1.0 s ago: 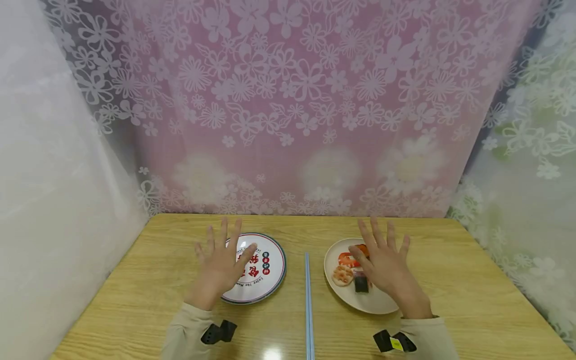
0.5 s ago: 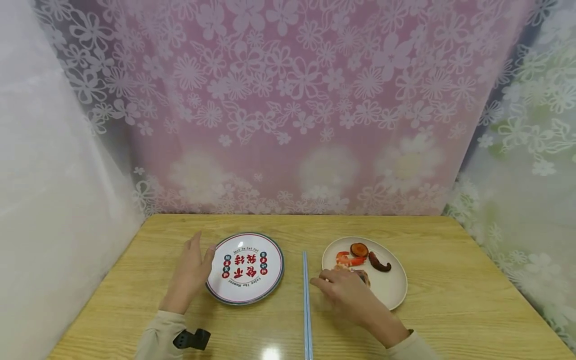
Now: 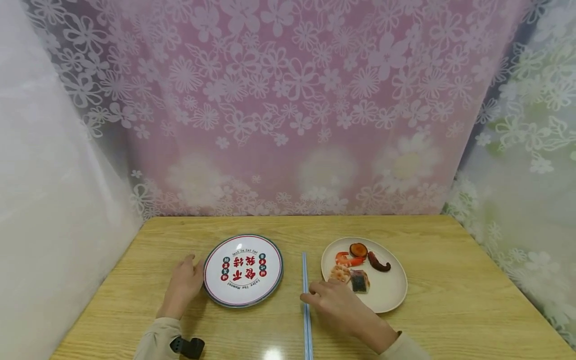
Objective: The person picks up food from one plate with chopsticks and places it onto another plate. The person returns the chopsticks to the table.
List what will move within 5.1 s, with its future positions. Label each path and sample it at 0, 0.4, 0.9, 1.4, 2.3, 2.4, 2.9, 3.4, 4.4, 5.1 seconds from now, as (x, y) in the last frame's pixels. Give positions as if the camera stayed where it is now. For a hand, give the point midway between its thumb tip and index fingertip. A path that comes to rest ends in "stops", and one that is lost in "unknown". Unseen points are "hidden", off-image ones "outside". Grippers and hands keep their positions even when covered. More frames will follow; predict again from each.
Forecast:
pair of light blue chopsticks: (307, 307) (307, 307) (307, 307) (307, 308) (305, 307) (305, 307) (306, 304) (308, 297) (362, 261) (405, 269)
left hand: (203, 258) (209, 265) (210, 266) stops
right hand: (314, 300) (313, 304) (312, 304) (311, 304) (307, 315) (306, 314) (305, 313) (302, 299) (357, 253) (403, 258)

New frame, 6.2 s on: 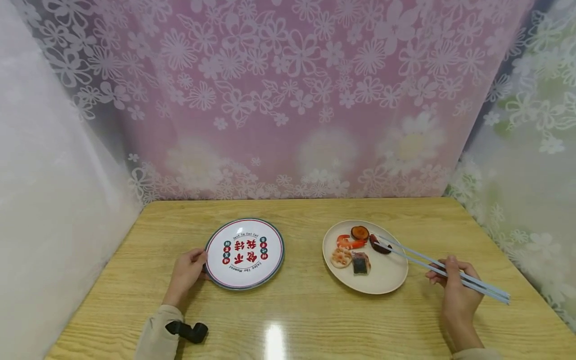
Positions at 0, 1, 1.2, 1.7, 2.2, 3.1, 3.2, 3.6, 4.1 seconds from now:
dark red octopus tentacle: (379, 247) (379, 245) (379, 244) (380, 244) (382, 243) (382, 241) (382, 240) (378, 239) (372, 236)
right hand: (450, 257) (441, 260) (441, 260) (445, 259) (447, 259) (446, 258) (446, 259) (444, 257) (438, 254)

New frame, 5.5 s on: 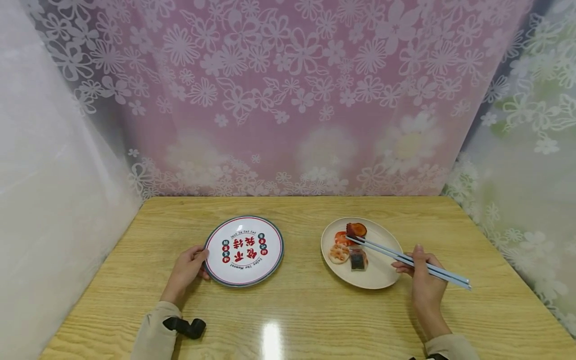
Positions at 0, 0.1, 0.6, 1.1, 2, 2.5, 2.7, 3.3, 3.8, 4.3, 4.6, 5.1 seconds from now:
pair of light blue chopsticks: (409, 261) (406, 260) (399, 258) (392, 255) (380, 252) (373, 251) (369, 250) (353, 249) (336, 253) (320, 254) (315, 254) (307, 261)
dark red octopus tentacle: (352, 235) (351, 235) (343, 232) (336, 231) (325, 231) (318, 230) (315, 230) (302, 232) (286, 240) (272, 244) (266, 244) (259, 254)
right hand: (416, 250) (414, 250) (408, 246) (400, 244) (389, 241) (383, 240) (380, 238) (363, 239) (346, 242) (331, 243) (326, 244) (315, 251)

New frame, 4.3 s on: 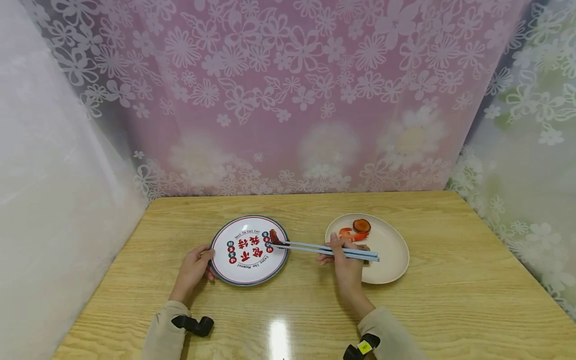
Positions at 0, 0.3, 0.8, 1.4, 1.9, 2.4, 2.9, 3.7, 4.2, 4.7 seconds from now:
pair of light blue chopsticks: (325, 250) (320, 250) (312, 258) (311, 258) (312, 258) (312, 258) (326, 250) (392, 234) (414, 240) (416, 245)
dark red octopus tentacle: (276, 241) (271, 241) (264, 251) stops
right hand: (335, 240) (330, 240) (320, 247) (320, 248) (320, 248) (320, 249) (337, 238) (399, 223) (425, 230) (428, 234)

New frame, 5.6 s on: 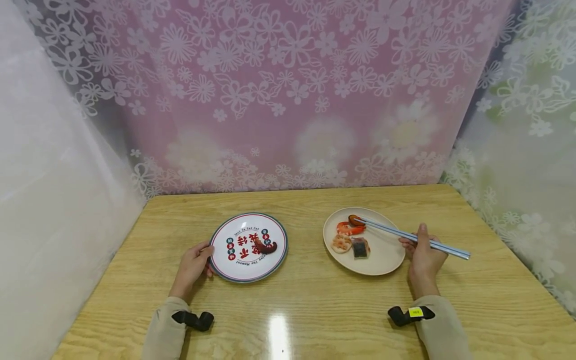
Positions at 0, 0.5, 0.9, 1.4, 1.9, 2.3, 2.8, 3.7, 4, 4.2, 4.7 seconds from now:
pair of light blue chopsticks: (411, 237) (411, 237) (407, 236) (401, 234) stops
right hand: (423, 229) (423, 228) (420, 226) (407, 225) (404, 224) (406, 224) stops

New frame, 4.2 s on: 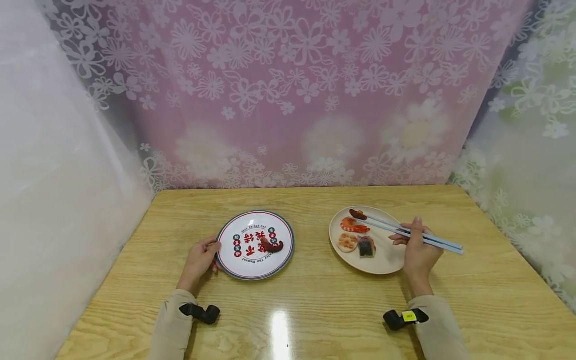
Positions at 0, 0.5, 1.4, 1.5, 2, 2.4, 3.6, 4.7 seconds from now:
pair of light blue chopsticks: (406, 233) (407, 232) (399, 232) (398, 232) (391, 234) (385, 234) (371, 236) (349, 239)
round brown-orange mushroom: (358, 214) (357, 212) (348, 215) (347, 215) (341, 217) (335, 219) (323, 224) (300, 233)
right hand: (413, 221) (415, 219) (408, 220) (407, 221) (400, 221) (393, 221) (381, 223) (358, 228)

